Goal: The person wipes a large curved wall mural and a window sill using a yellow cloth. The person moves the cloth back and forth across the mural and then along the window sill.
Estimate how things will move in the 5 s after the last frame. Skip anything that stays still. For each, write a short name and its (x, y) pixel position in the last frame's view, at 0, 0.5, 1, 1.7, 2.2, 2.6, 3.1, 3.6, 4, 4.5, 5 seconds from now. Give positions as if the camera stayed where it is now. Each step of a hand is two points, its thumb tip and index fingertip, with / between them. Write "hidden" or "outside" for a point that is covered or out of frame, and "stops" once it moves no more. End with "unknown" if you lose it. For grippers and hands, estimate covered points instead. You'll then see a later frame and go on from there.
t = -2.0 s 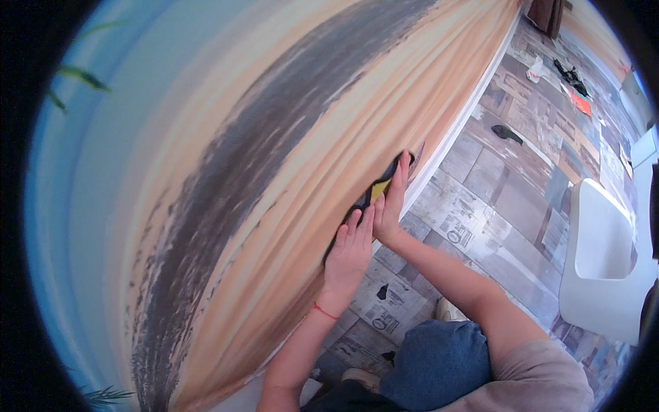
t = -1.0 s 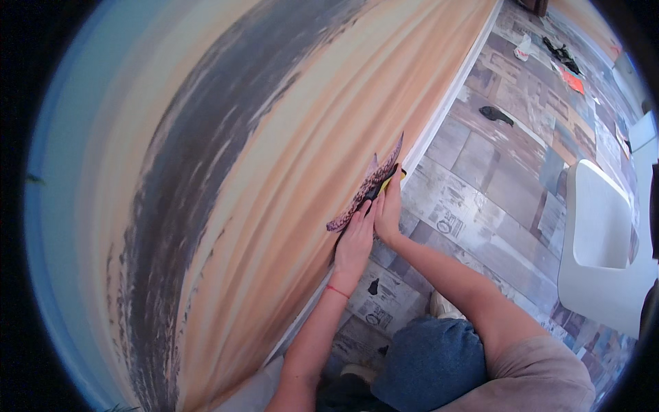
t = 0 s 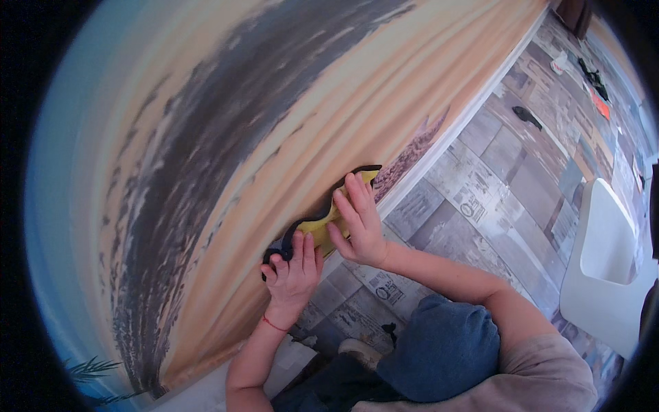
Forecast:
yellow cloth with black trim: (319, 224) (324, 247) (316, 263) (313, 270) (304, 267) (304, 258) (319, 260) (330, 236) (336, 223) (348, 221) (352, 219)
left hand: (315, 247)/(306, 229) (314, 264)/(313, 246) (303, 281)/(302, 267) (301, 294)/(302, 285) (301, 280)/(289, 269) (302, 276)/(285, 263) (307, 280)/(307, 264) (313, 261)/(313, 244) (327, 252)/(321, 231) (331, 253)/(337, 232) (337, 250)/(337, 228)
right hand: (332, 223)/(332, 192) (345, 251)/(339, 238) (344, 266)/(327, 257) (346, 272)/(326, 265) (327, 276)/(308, 266) (325, 272)/(306, 256) (343, 269)/(333, 258) (337, 243)/(337, 232) (336, 238)/(340, 209) (351, 234)/(346, 213) (362, 215)/(357, 205)

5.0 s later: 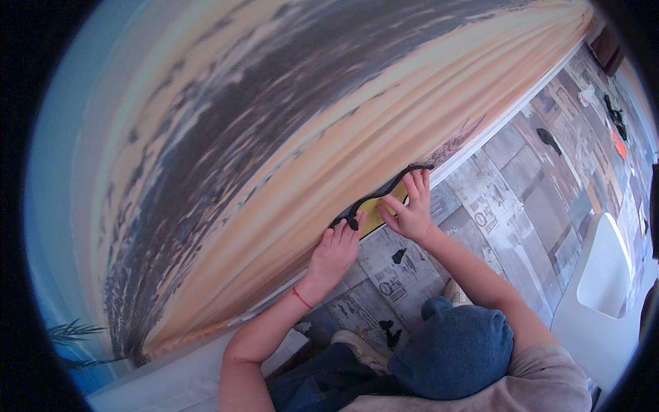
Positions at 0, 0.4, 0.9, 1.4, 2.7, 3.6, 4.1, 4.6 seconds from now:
yellow cloth with black trim: (373, 208) (375, 201) (354, 191) (336, 218) (300, 210) (220, 167) (197, 194) (37, 194)
left hand: (352, 237)/(357, 214) (354, 237)/(355, 212) (352, 236)/(338, 206) (334, 239)/(331, 224) (309, 225)/(276, 207) (249, 198)/(186, 167) (230, 221)/(177, 193) unknown
right hand: (382, 205)/(381, 194) (383, 195)/(383, 190) (358, 199)/(361, 171) (342, 227)/(339, 214) (313, 213)/(291, 195) (236, 163)/(190, 111) (198, 192)/(140, 157) unknown

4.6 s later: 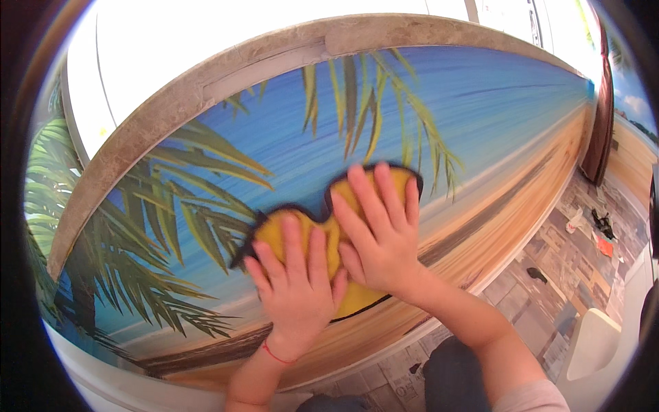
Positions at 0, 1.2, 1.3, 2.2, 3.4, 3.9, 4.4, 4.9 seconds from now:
yellow cloth with black trim: (334, 245) (479, 137) (480, 159) (473, 225) (462, 274) (465, 290) (481, 277) (498, 234)
left hand: (341, 264)/(307, 225) (477, 153)/(461, 107) (478, 182)/(466, 142) (469, 243)/(453, 226) (460, 287)/(457, 270) (456, 303)/(460, 288) (471, 289)/(477, 274) (492, 258)/(490, 234)
right hand: (341, 235)/(330, 196) (477, 135)/(486, 95) (483, 160)/(488, 126) (477, 227)/(477, 204) (467, 275)/(472, 256) (469, 296)/(477, 279) (476, 289)/(484, 274) (502, 239)/(513, 218)

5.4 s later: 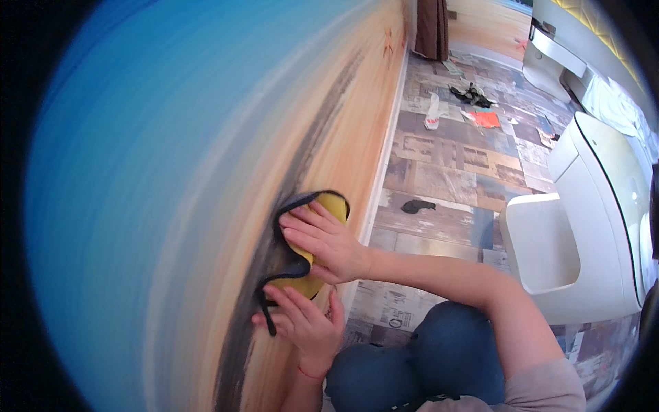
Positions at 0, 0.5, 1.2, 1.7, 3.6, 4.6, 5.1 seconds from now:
yellow cloth with black trim: (304, 257) (215, 271) (215, 199) (217, 76) (335, 161) (357, 220) (363, 196)
left hand: (329, 292)/(282, 286) (334, 376)/outside (249, 258)/(183, 245) (231, 122)/(162, 90) (341, 184)/(321, 171) (359, 250)/(356, 231) (364, 229)/(362, 203)
right hand: (302, 269)/(285, 227) (191, 345)/(144, 258) (201, 219)/(164, 166) (204, 91)/(188, 24) (329, 155)/(325, 125) (361, 215)/(362, 191) (365, 193)/(368, 170)

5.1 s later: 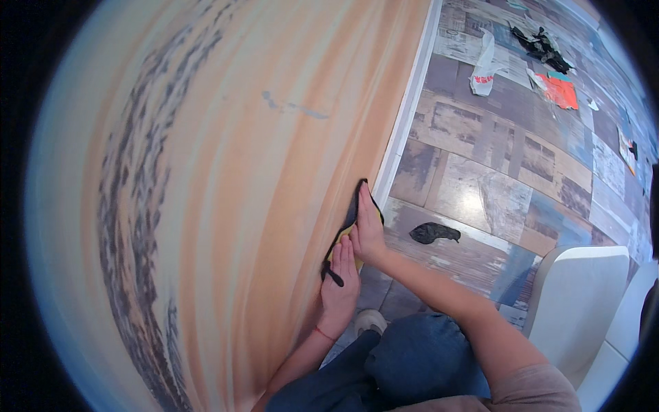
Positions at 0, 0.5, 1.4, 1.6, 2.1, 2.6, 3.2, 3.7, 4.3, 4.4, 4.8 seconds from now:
yellow cloth with black trim: (350, 229) (316, 232) (328, 236) (292, 232) (324, 233) (245, 219) (94, 212) (58, 205) hidden hidden hidden
left hand: (350, 269)/(346, 242) (337, 270)/(309, 251) (334, 274)/(318, 250) (325, 273)/(284, 257) (330, 271)/(313, 248) (280, 267)/(227, 253) (155, 276)/(80, 260) (151, 277)/(49, 229) unknown
right hand: (354, 224)/(358, 190) (309, 225)/(311, 181) (321, 237)/(324, 198) (287, 238)/(286, 186) (317, 230)/(323, 186) (230, 223)/(200, 160) unknown

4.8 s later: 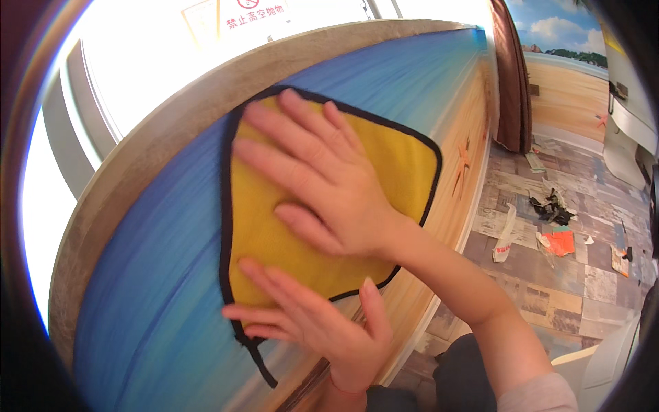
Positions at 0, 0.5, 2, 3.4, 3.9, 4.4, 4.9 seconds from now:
yellow cloth with black trim: (319, 211) (391, 227) (418, 272) (457, 254) stops
left hand: (366, 280)/(263, 266) (397, 262)/(376, 235) (419, 302)/(424, 268) (465, 278)/(461, 262) (467, 273)/(461, 259) (462, 279)/(457, 260) (457, 276)/(457, 254)
right hand: (283, 206)/(243, 144) (398, 198)/(404, 166) (416, 270)/(424, 243) (456, 266)/(450, 255) (454, 268)/(452, 256) (457, 268)/(453, 256) (463, 260)/(456, 245)

